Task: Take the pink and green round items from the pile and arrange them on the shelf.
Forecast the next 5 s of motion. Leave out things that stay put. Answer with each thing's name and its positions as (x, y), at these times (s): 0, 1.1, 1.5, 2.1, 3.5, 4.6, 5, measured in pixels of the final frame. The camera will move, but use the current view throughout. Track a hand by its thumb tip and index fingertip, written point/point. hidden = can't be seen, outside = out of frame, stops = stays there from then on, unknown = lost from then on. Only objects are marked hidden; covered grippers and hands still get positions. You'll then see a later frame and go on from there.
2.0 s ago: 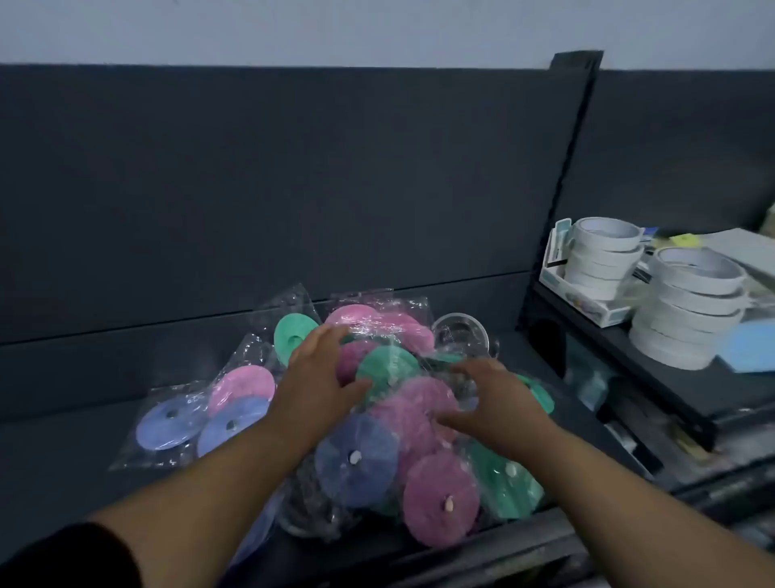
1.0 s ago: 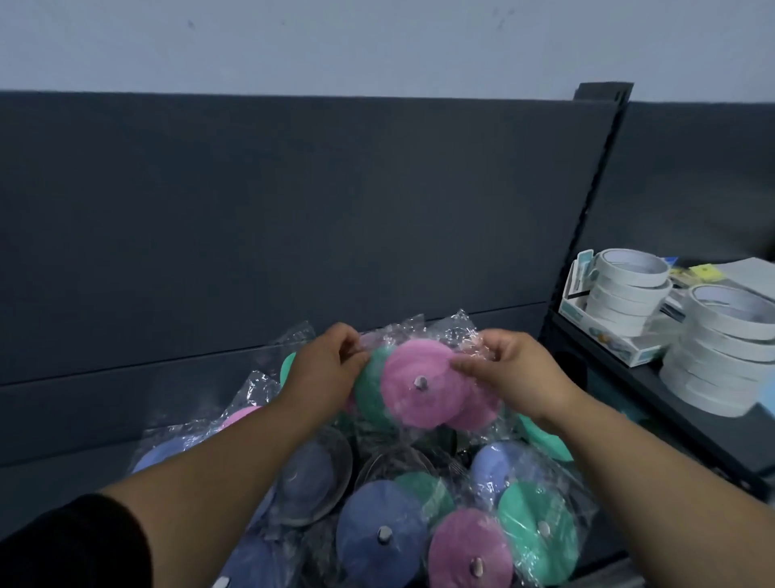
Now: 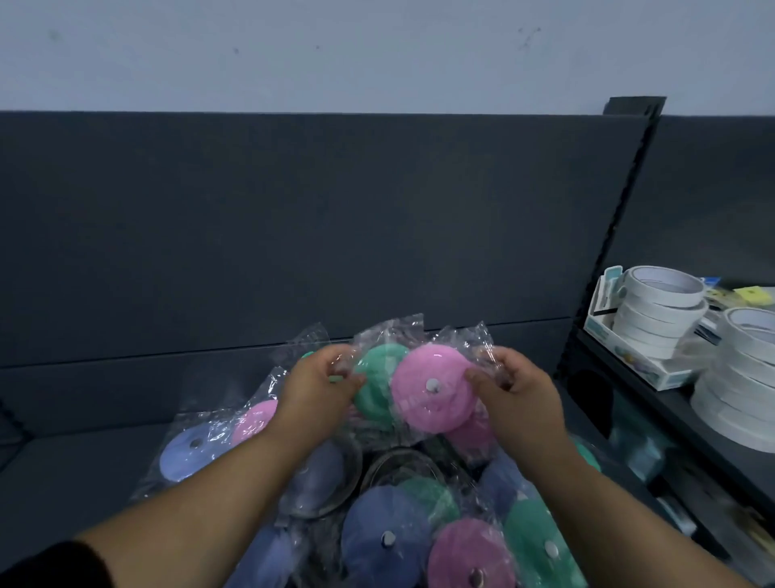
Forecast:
green round drain cover in plastic wrap: (381, 382) hidden hidden hidden hidden outside outside
pink round drain cover in plastic wrap: (432, 387) hidden hidden hidden outside outside outside
pink round drain cover in plastic wrap: (472, 428) outside hidden hidden outside outside outside
right hand: (469, 368)/(470, 357) outside unknown

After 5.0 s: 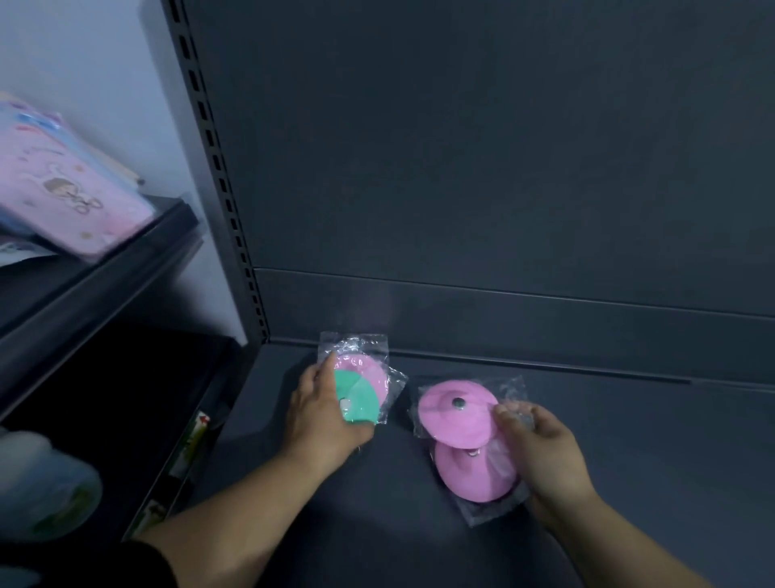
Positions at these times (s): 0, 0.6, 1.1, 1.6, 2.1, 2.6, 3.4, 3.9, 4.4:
green round drain cover in plastic wrap: (354, 398) (286, 403) (254, 458) (294, 470) (254, 412) (366, 493) (385, 440) (360, 413) (375, 404)
pink round drain cover in plastic wrap: (366, 375) (349, 378) stops
pink round drain cover in plastic wrap: (459, 411) (373, 461) (327, 434) (338, 419) stops
pink round drain cover in plastic wrap: (476, 467) (428, 484) (361, 459) (449, 433) (375, 445) (340, 504) (335, 498) (336, 494) (346, 490)
left hand: (373, 425)/(330, 349) (311, 410)/(273, 354) (289, 455)/(235, 398) (313, 456)/(268, 401) (244, 410)/(228, 382) (343, 461)/(332, 423) (342, 481)/(300, 399) (332, 430)/(302, 376) (339, 421)/(327, 372)
right hand: (497, 408)/(496, 409) (384, 425)/(394, 424) (362, 459)/(404, 412) (476, 411)/(467, 413) (409, 453)/(412, 429) (396, 462)/(394, 454) (405, 432)/(401, 427) (388, 412)/(382, 407) (405, 405)/(397, 401)

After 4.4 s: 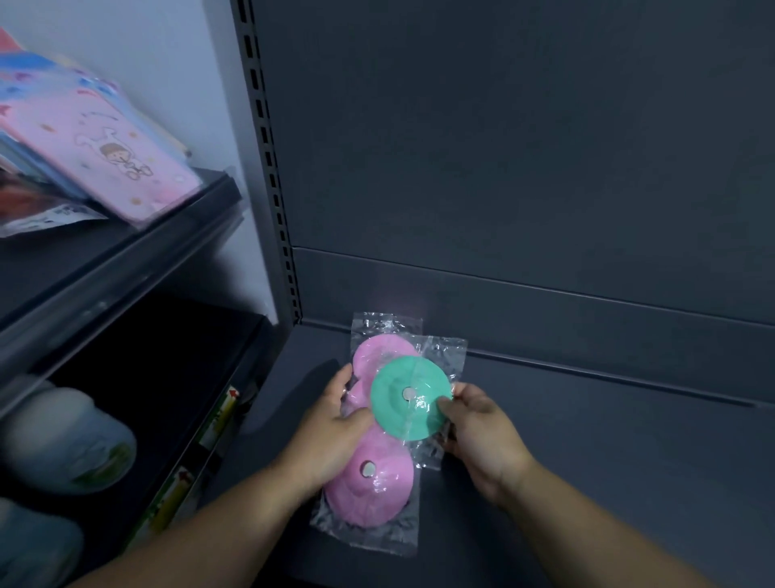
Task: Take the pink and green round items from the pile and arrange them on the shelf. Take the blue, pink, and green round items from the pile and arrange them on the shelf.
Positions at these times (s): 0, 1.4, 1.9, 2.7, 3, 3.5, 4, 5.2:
green round drain cover in plastic wrap: (411, 396) (478, 390) (494, 393) (523, 408) stops
pink round drain cover in plastic wrap: (369, 480) (332, 457) stops
left hand: (368, 409)/(358, 359) (413, 463)/(390, 363) (470, 457)/(419, 384) outside outside unknown
right hand: (436, 399)/(428, 395) (458, 429)/(478, 366) (495, 443)/(497, 390) outside unknown

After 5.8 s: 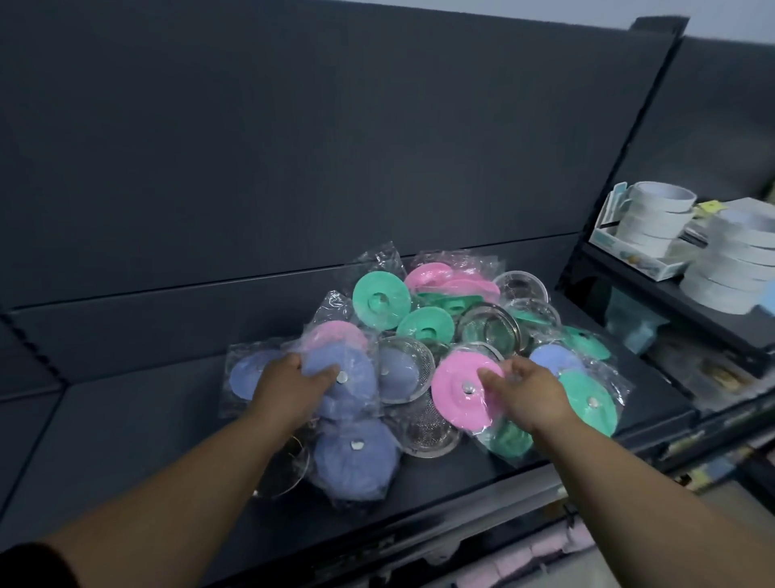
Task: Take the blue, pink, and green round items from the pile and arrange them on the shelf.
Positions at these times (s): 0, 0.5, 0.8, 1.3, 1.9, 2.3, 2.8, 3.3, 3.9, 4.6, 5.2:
pink round drain cover in plastic wrap: (467, 390) (467, 399) (456, 365) (361, 367) outside hidden hidden hidden hidden hidden hidden
green round drain cover in plastic wrap: (506, 433) (489, 435) (476, 410) (368, 426) outside hidden hidden hidden hidden outside outside
blue round drain cover in plastic wrap: (340, 378) (338, 368) (332, 375) (254, 433) hidden hidden hidden hidden hidden hidden hidden
left hand: (338, 365)/(312, 368) (345, 370)/(320, 332) (335, 375)/(303, 347) (256, 434)/(204, 411) unknown
right hand: (478, 366)/(490, 378) (480, 389)/(497, 404) (474, 352)/(487, 369) (387, 369)/(373, 371) outside unknown

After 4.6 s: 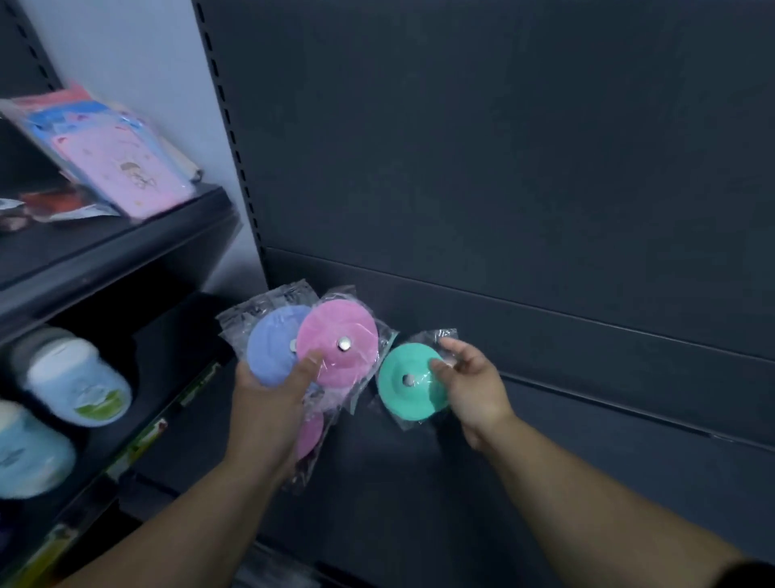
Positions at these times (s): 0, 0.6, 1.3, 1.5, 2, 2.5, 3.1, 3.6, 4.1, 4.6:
pink round drain cover in plastic wrap: (339, 343) (395, 339) (516, 406) (519, 409) (515, 420) (513, 425) (473, 405) (416, 397) (408, 393) (414, 380)
green round drain cover in plastic wrap: (412, 381) (473, 415) (576, 453) (580, 461) (580, 472) (583, 481) (597, 482) stops
blue round drain cover in plastic wrap: (286, 347) (344, 328) (485, 401) (490, 407) (488, 419) (482, 424) (373, 378) (301, 354) (292, 347) (294, 358)
blue round drain cover in plastic wrap: hidden hidden (468, 395) (472, 402) (468, 415) (462, 418) hidden hidden hidden hidden
left hand: (320, 353)/(289, 330) (376, 346)/(350, 315) (502, 410)/(461, 376) (507, 416)/(460, 379) (512, 430)/(453, 388) (497, 432)/(453, 390) (362, 362)/(354, 361) (307, 349)/(303, 341) (304, 344)/(301, 332) (307, 355)/(307, 341)
right hand: (430, 361)/(433, 344) (459, 424)/(495, 378) (572, 470)/(599, 410) (588, 463)/(594, 418) (593, 448)/(575, 409) (583, 460)/(581, 422) (485, 410)/(488, 409) (407, 391)/(437, 364) (406, 412)/(408, 389) (394, 386)/(436, 377)

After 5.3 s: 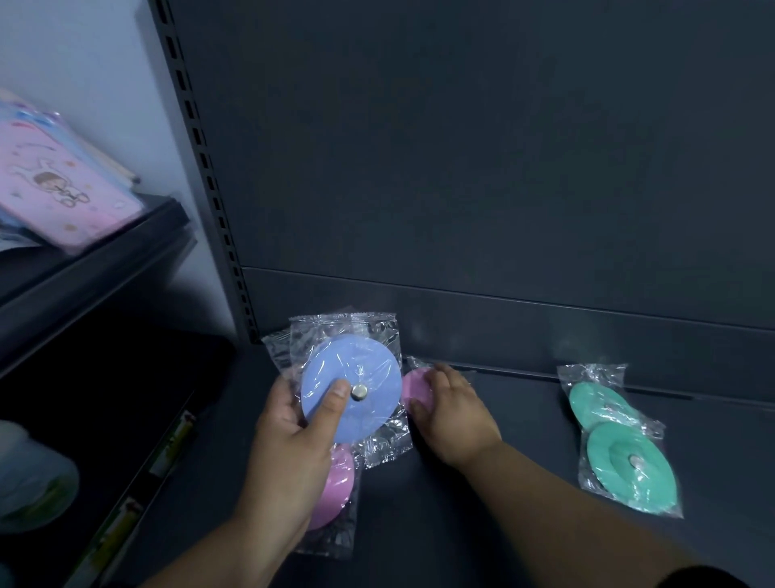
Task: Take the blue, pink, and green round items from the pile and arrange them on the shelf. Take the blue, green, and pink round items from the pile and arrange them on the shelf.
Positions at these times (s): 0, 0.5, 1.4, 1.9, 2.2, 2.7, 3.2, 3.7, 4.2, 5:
pink round drain cover in plastic wrap: (420, 388) (449, 396) (449, 396) (449, 396) (449, 396) hidden hidden hidden hidden hidden
blue round drain cover in plastic wrap: (352, 388) (407, 390) outside outside outside outside outside hidden hidden hidden
blue round drain cover in plastic wrap: hidden (379, 356) outside outside outside outside outside hidden hidden hidden
left hand: (342, 383)/(337, 370) (402, 389)/(382, 358) outside/(765, 464) (743, 457)/(698, 413) outside outside outside unknown
right hand: (411, 394)/(426, 364) (445, 362)/(439, 374) outside outside outside outside outside unknown

